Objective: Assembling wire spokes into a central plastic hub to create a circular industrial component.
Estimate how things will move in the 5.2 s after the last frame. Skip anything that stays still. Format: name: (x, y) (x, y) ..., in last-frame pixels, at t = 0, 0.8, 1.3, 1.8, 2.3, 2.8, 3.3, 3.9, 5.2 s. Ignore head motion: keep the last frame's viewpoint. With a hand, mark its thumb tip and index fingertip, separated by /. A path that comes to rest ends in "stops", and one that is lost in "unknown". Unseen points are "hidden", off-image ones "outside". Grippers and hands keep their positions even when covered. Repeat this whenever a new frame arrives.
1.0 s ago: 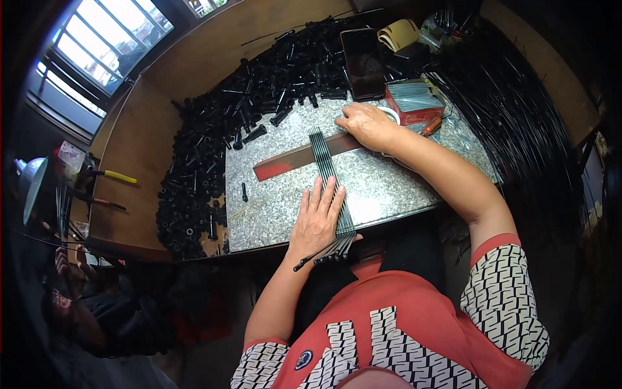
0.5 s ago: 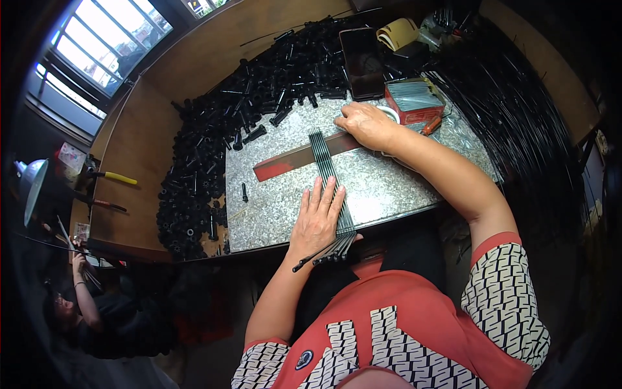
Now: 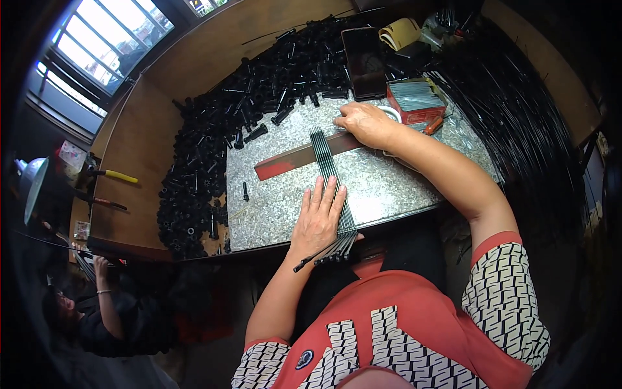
bundle of black wire spokes: hidden hidden hidden hidden (334, 193) (335, 193) (336, 192) (336, 195) (326, 219)
right hand: (346, 126)/(340, 122) (342, 125)/(334, 122) (341, 125)/(331, 122) (334, 127)/(327, 123) (340, 124)/(331, 120) (337, 126)/(335, 122) (340, 126)/(323, 121) (423, 96)/(421, 93) (392, 190)/(367, 182)

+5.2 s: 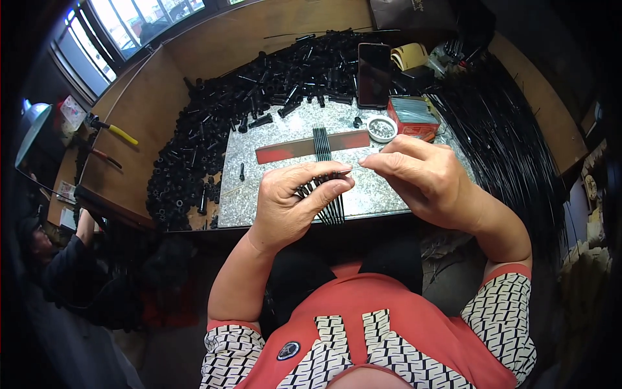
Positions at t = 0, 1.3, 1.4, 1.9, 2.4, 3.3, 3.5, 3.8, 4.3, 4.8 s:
bundle of black wire spokes: (328, 190) (332, 192) (331, 192) (343, 199) (411, 98) (317, 196) (317, 198) (373, 154) (358, 198) (365, 186)
short thin metal wire: (356, 166) (356, 181) (335, 187) hidden hidden hidden hidden hidden hidden hidden
left hand: (345, 183)/(348, 168) (362, 216)/(361, 185) (362, 217)/(362, 185) (347, 242)/(347, 188) (370, 201)/(361, 178) (278, 191)/(292, 186) (295, 195)/(311, 189) (363, 234)/(372, 227) (356, 239)/(362, 227) (360, 198)/(347, 140)
right hand: (388, 173)/(369, 159) (385, 187)/(362, 173) (377, 192)/(354, 170) (351, 187)/(344, 173) outside (339, 198)/(320, 207) (362, 164)/(340, 173) (376, 123)/(363, 139) (346, 237)/(339, 232) (338, 255)/(325, 241)

